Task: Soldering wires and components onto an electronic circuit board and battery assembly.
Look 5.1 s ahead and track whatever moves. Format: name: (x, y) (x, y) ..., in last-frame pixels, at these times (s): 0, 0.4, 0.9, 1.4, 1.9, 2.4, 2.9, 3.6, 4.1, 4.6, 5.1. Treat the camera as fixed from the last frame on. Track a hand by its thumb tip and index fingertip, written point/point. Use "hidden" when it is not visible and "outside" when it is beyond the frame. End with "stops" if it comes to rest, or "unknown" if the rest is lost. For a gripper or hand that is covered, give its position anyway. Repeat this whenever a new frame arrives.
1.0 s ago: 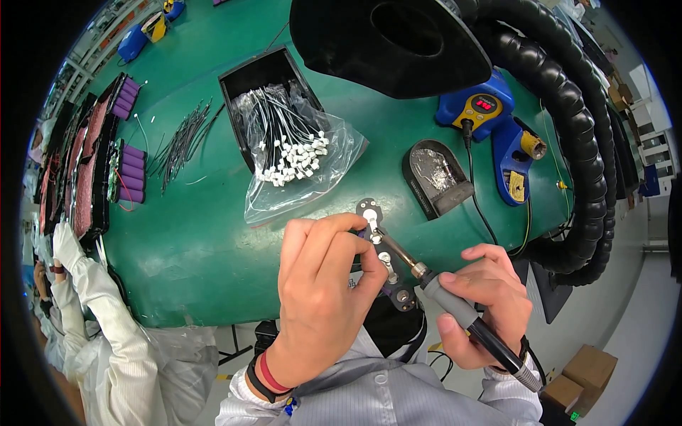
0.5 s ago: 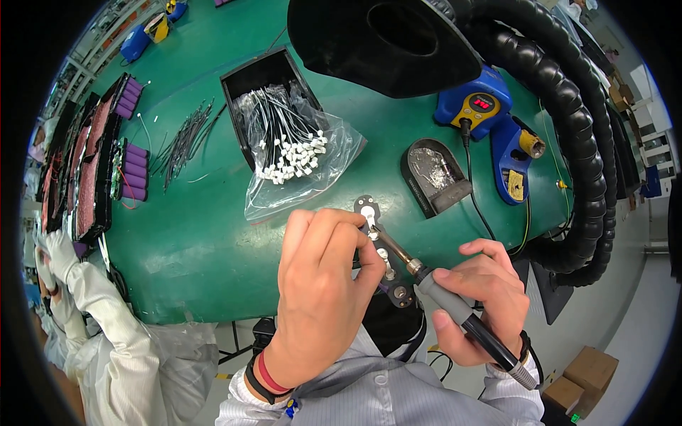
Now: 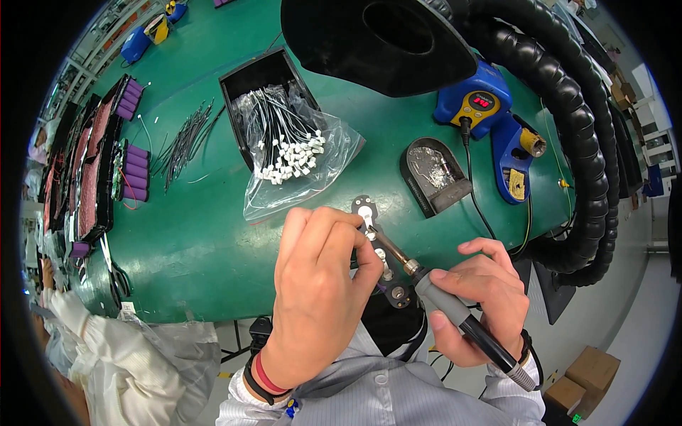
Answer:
soldering iron with grey grip: (448, 302) (448, 302) (446, 302) (483, 297) (537, 246) (558, 232) (555, 173) (550, 165) stops
purple battery pack with black holder and metal tabs: (379, 253) (379, 253) (379, 253) (379, 253) (379, 253) (379, 253) (379, 253) (379, 250) (357, 251) (354, 264) (361, 255)
left hand: (357, 252)/(359, 245) (357, 251)/(356, 246) (358, 254)/(357, 249) (357, 249)/(358, 241) (346, 252)/(348, 244) (346, 250)/(347, 245) (356, 242)/(356, 238) (290, 254)/(290, 248) (363, 287)/(339, 253) (327, 288)/(325, 244) (179, 174)/(183, 159)
right hand: (433, 308)/(437, 277) (433, 309)/(438, 277) (434, 309)/(437, 277) (462, 311)/(477, 275) (523, 248)/(537, 224) (553, 230)/(553, 206) (549, 173)/(544, 154) (375, 275)/(386, 243) (366, 300)/(364, 260) (383, 264)/(388, 241) (391, 268)/(398, 231)

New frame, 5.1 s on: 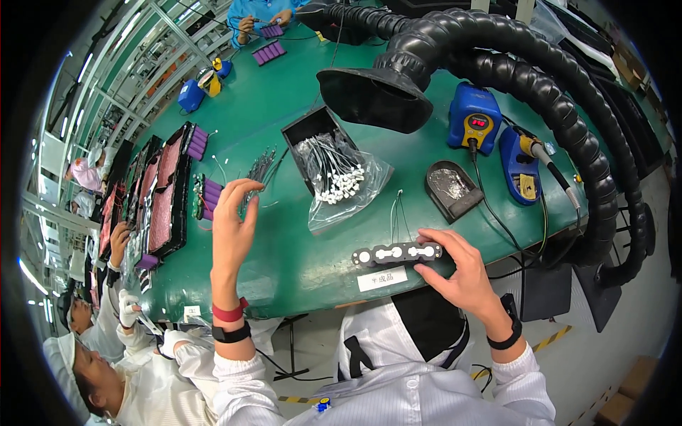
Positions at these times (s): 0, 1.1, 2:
left hand: (256, 199)/(259, 189) (233, 177)/(229, 169) (291, 198)/(290, 192)
right hand: (423, 267)/(424, 234) (449, 258)/(445, 235) (434, 268)/(431, 233)

